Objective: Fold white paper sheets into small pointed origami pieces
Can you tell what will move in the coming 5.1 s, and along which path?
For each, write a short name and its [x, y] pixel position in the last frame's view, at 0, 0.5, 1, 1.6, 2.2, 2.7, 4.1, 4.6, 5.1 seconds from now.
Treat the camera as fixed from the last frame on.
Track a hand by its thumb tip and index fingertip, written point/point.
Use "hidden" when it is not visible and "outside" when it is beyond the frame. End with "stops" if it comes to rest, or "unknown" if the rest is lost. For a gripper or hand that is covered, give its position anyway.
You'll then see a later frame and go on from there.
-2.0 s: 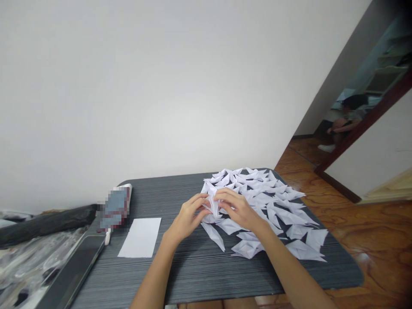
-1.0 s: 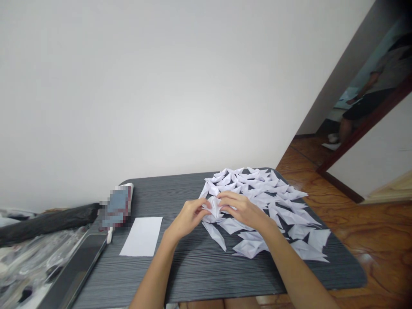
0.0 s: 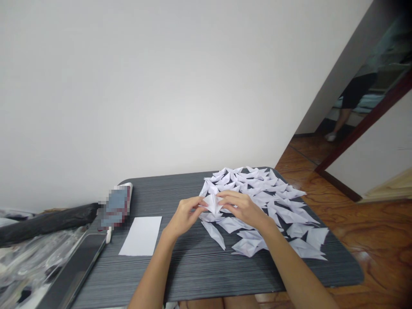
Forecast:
left hand: [206, 208]/[207, 208] [210, 206]/[210, 207] [210, 203]/[211, 199] [209, 206]/[211, 202] [208, 209]/[215, 199] [212, 208]/[215, 193] [212, 203]/[214, 198] [208, 201]/[212, 200] [201, 195]/[208, 192]
right hand: [224, 205]/[218, 209] [220, 205]/[216, 207] [217, 203]/[216, 202] [218, 204]/[215, 204] [219, 205]/[212, 204] [218, 206]/[212, 207] [217, 198]/[214, 198] [217, 201]/[211, 197] [217, 203]/[217, 203]

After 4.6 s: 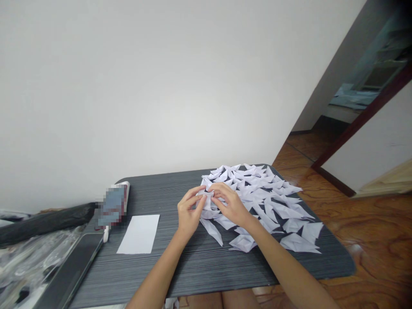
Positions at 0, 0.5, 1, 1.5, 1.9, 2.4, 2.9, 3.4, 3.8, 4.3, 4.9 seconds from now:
left hand: [206, 199]/[209, 198] [198, 193]/[206, 189] [203, 201]/[206, 202] [202, 201]/[205, 202] [205, 202]/[209, 207] [205, 202]/[209, 193] [207, 202]/[208, 184] [210, 203]/[214, 218] [209, 199]/[211, 198] [211, 205]/[211, 194] [207, 201]/[210, 207]
right hand: [214, 198]/[208, 195] [214, 200]/[214, 201] [214, 205]/[212, 205] [216, 199]/[213, 202] [217, 196]/[217, 202] [216, 197]/[212, 200] [212, 202]/[209, 208] [210, 203]/[209, 196] [212, 196]/[211, 185] [213, 194]/[211, 196] [210, 200]/[212, 199]

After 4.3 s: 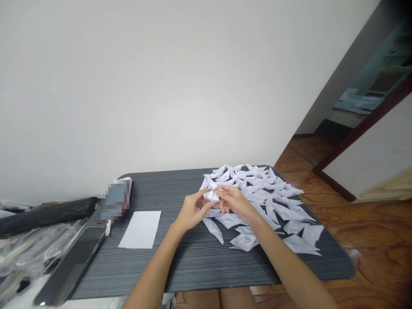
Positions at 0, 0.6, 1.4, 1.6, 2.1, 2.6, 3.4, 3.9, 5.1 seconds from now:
left hand: [214, 203]/[213, 192] [210, 199]/[212, 205] [209, 192]/[206, 186] [206, 190]/[204, 185] [203, 190]/[201, 182] [209, 197]/[209, 193] [212, 200]/[207, 199] [207, 195]/[208, 194] [206, 193]/[206, 190]
right hand: [216, 192]/[213, 194] [212, 198]/[214, 197] [215, 196]/[210, 194] [214, 195]/[213, 195] [219, 199]/[211, 191] [219, 190]/[218, 193] [218, 194]/[214, 188] [222, 201]/[211, 192] [217, 197]/[217, 193]

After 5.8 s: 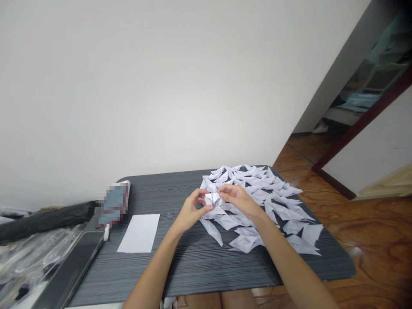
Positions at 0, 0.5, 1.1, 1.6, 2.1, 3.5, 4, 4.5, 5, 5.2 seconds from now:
left hand: [214, 206]/[211, 197] [210, 199]/[206, 199] [206, 198]/[206, 196] [208, 201]/[209, 201] [209, 205]/[211, 207] [204, 198]/[203, 197] [201, 194]/[198, 194] [209, 197]/[205, 196] [203, 193]/[203, 188] [203, 194]/[203, 188]
right hand: [218, 194]/[217, 195] [214, 197]/[215, 191] [217, 198]/[211, 195] [218, 195]/[213, 197] [222, 195]/[217, 193] [221, 194]/[219, 189] [222, 188]/[220, 183] [217, 192]/[215, 190] [211, 201]/[204, 200] [210, 199]/[210, 190]

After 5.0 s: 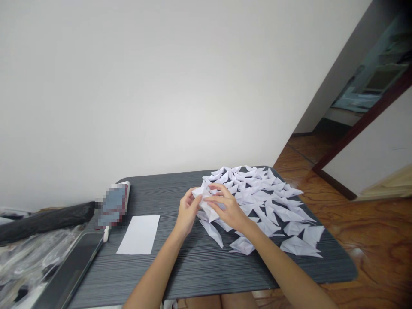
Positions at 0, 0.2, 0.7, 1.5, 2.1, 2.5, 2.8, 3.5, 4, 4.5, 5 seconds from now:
left hand: [203, 195]/[203, 189] [204, 196]/[203, 189] [210, 199]/[208, 205] [207, 201]/[206, 192] [202, 198]/[203, 196] [207, 200]/[207, 202] [208, 200]/[209, 196] [208, 199]/[211, 193] [209, 200]/[207, 193] [212, 202]/[210, 197] [211, 199]/[209, 197]
right hand: [211, 203]/[204, 202] [210, 200]/[210, 191] [214, 193]/[215, 192] [214, 195]/[210, 189] [211, 202]/[206, 186] [211, 201]/[209, 196] [212, 198]/[212, 199] [212, 200]/[210, 200] [213, 198]/[212, 198] [211, 201]/[213, 203] [212, 198]/[207, 191]

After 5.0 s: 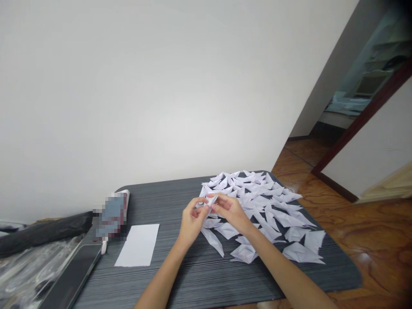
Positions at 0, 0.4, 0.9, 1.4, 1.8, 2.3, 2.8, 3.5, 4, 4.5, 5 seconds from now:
white folded origami paper: [207, 203] [209, 203] [211, 206] [209, 207] [213, 210] [215, 211] [214, 210] [214, 212] [216, 211] [212, 212] [212, 208]
left hand: [210, 207]/[208, 204] [210, 207]/[207, 203] [209, 212]/[210, 202] [203, 206]/[206, 208] [211, 210]/[212, 203] [213, 213]/[215, 200] [212, 212]/[214, 209] [210, 209]/[206, 197] [206, 211]/[213, 207] [207, 209]/[211, 206] [208, 208]/[209, 201]
right hand: [211, 206]/[206, 198] [214, 204]/[206, 194] [216, 209]/[207, 196] [215, 207]/[205, 206] [213, 202]/[210, 203] [214, 199]/[212, 201] [214, 202]/[208, 198] [211, 205]/[214, 197] [217, 197]/[210, 207] [215, 208]/[207, 207] [216, 201]/[213, 203]

